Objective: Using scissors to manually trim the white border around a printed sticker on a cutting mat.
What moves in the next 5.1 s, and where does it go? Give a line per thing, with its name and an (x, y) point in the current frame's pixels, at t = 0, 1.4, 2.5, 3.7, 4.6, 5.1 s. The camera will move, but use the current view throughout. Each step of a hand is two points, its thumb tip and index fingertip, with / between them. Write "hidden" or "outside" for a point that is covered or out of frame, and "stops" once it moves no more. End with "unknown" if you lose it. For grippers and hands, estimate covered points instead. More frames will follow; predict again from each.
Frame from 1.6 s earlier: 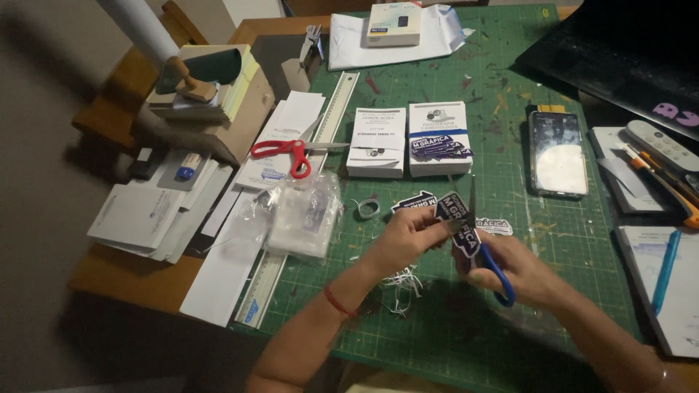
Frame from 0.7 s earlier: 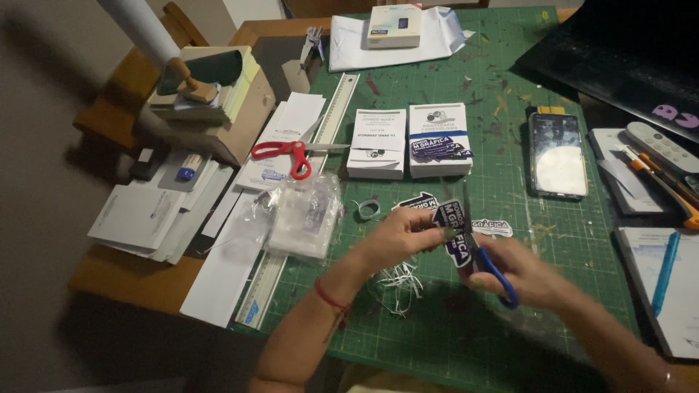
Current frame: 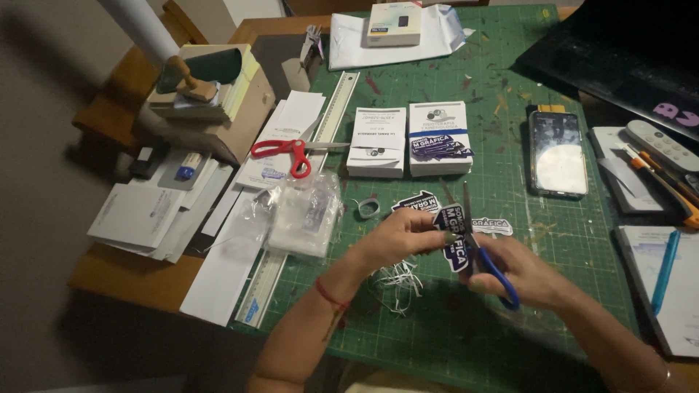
blue-handled scissors: (473, 246) (473, 242) (470, 248) (482, 231) (471, 242) (469, 243)
dark purple M GRÁFICA sticker: (453, 236) (456, 236) (444, 247) (459, 211) (440, 202) (441, 208)
left hand: (452, 243)/(441, 252) (451, 220)/(452, 228) (442, 231)/(441, 241) (462, 233)/(464, 225) (440, 210)/(443, 208) (449, 213)/(444, 221)
right hand: (459, 283)/(461, 272) (461, 276)/(457, 265) (464, 281)/(459, 272) (464, 260)/(462, 248) (456, 270)/(459, 256) (454, 272)/(458, 261)

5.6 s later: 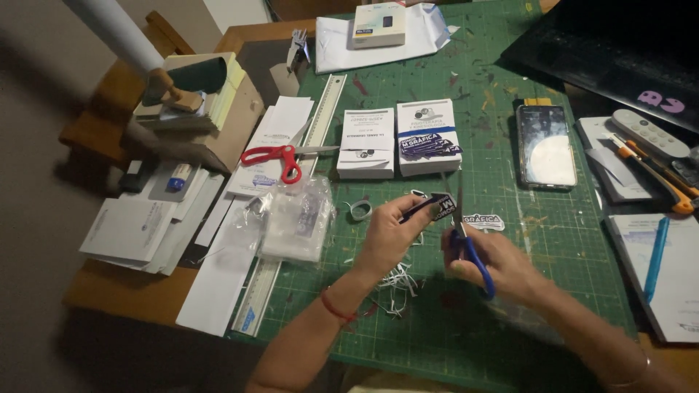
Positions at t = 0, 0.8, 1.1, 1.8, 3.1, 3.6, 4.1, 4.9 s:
left hand: (441, 211)/(437, 221) (434, 215)/(432, 221) (436, 217)/(434, 221) (441, 221)/(442, 216) (436, 216)/(430, 240) (437, 214)/(429, 237) (440, 214)/(434, 231) (441, 218)/(430, 235)

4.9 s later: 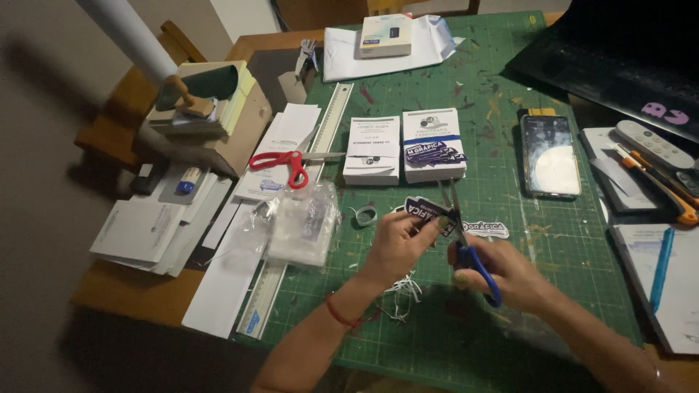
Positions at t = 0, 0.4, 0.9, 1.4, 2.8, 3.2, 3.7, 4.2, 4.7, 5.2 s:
blue-handled scissors: (462, 243) (464, 242) (488, 224) (507, 217) (455, 248) stops
dark purple M GRÁFICA sticker: (430, 212) (430, 208) (463, 227) (476, 218) (456, 202) (459, 202) stops
left hand: (445, 225)/(435, 242) (439, 218)/(438, 241) (448, 256)/(449, 249) (461, 239)/(464, 239) (437, 220)/(437, 219) (441, 220)/(437, 220) (442, 220)/(437, 221) (443, 220)/(440, 221) (435, 223)/(436, 224) (444, 227)/(442, 227)
right hand: (454, 273)/(452, 269) (454, 273)/(454, 271) (465, 249)/(465, 243) (481, 238)/(480, 238) (441, 289)/(444, 275) (444, 287)/(442, 274) (445, 288)/(444, 276) (445, 286)/(446, 277) (450, 282)/(449, 276) (450, 280)/(449, 273)

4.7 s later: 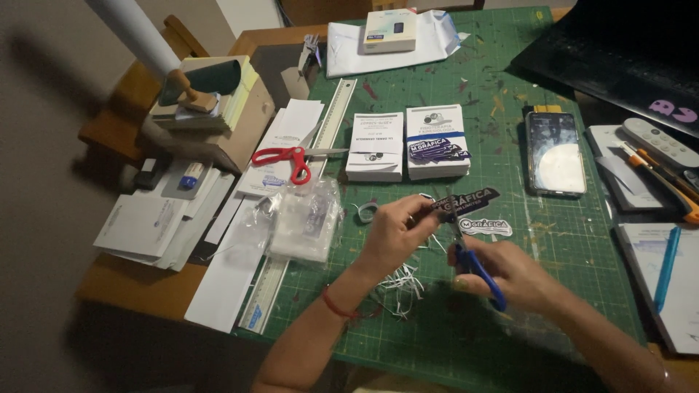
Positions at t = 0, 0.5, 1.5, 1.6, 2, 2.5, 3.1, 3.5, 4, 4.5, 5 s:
blue-handled scissors: (460, 247) (462, 246) (469, 244) (469, 244) (470, 243) (475, 241) (479, 236) (485, 234) (491, 225) (521, 209) (523, 213)
dark purple M GRÁFICA sticker: (465, 202) (464, 202) (456, 206) (456, 206) (458, 208) (463, 211) (465, 213) (471, 217) (451, 210) (465, 233) (467, 232)
left hand: (438, 220)/(439, 221) (447, 224)/(445, 224) (459, 230)/(457, 246) (460, 230)/(458, 244) (461, 233)/(457, 250) (463, 238)/(455, 257) (469, 239)/(455, 259) (466, 244)/(460, 257) (432, 234)/(446, 220) (449, 246)/(462, 238) (465, 244)/(466, 253)
right hand: (452, 279)/(451, 274) (452, 278)/(451, 270) (451, 282)/(455, 276) (451, 281)/(457, 274) (450, 284)/(457, 273) (452, 280)/(456, 270) (457, 272)/(457, 261) (461, 261)/(463, 259) (472, 250)/(470, 242) (500, 226)/(498, 221) (500, 229)/(501, 220)

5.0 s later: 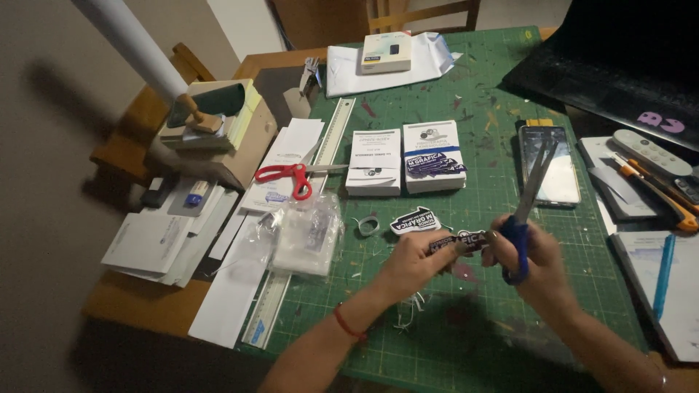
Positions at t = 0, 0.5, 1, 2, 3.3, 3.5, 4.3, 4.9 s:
blue-handled scissors: (517, 223) (466, 251) (460, 256) (466, 252) (468, 252) (468, 253) (469, 252) (478, 243)
dark purple M GRÁFICA sticker: (463, 242) (426, 219) (432, 228) (445, 230) (452, 243) (454, 245) (457, 246) (443, 239)
left hand: (462, 254)/(463, 262) (433, 226)/(426, 248) (441, 227)/(434, 247) (459, 233)/(458, 247) (450, 249)/(455, 255) (453, 252)/(451, 264) (458, 247)/(465, 256) (442, 244)/(449, 242)
right hand: (495, 239)/(496, 230) (446, 295)/(447, 276) (445, 299)/(444, 281) (448, 289)/(457, 289) (453, 291)/(452, 281) (450, 293)/(451, 283) (459, 284)/(444, 276) (460, 270)/(461, 266)

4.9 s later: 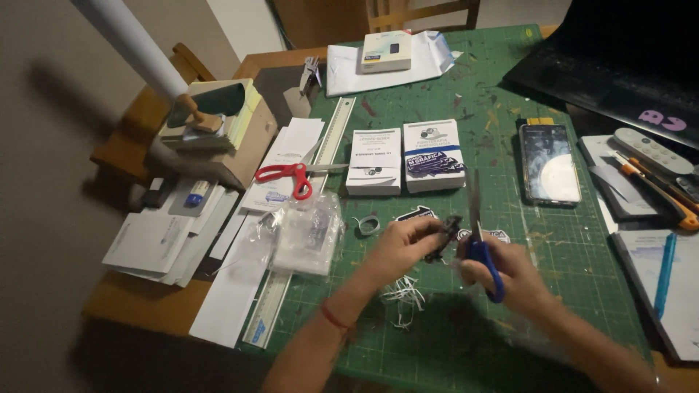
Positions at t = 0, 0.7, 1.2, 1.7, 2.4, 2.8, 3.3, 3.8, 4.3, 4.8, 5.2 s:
blue-handled scissors: (478, 241) (510, 227) (474, 242) (460, 253) (462, 252) (466, 250) (464, 251) (463, 255) stops
dark purple M GRÁFICA sticker: (443, 238) (455, 238) (425, 221) (426, 222) (430, 225) (434, 232) (427, 226) (423, 224) (419, 224) (414, 221) (413, 220)
left hand: (442, 243)/(449, 241) (472, 261)/(478, 232) (439, 233)/(438, 249) (437, 239)/(437, 253) (442, 243)/(442, 252) (448, 245)/(450, 256) (443, 240)/(440, 248) (440, 237)/(434, 247) (437, 236)/(432, 247) (433, 241)/(429, 246) (432, 240)/(431, 244)
right hand: (460, 269)/(461, 265) (483, 244)/(480, 240) (451, 277)/(454, 261) (440, 293)/(447, 279) (444, 294)/(453, 278) (447, 288)/(451, 281) (451, 293)/(453, 285) (456, 286)/(452, 282) (457, 288)/(456, 282) (460, 293)/(457, 287) (459, 290)/(458, 289)

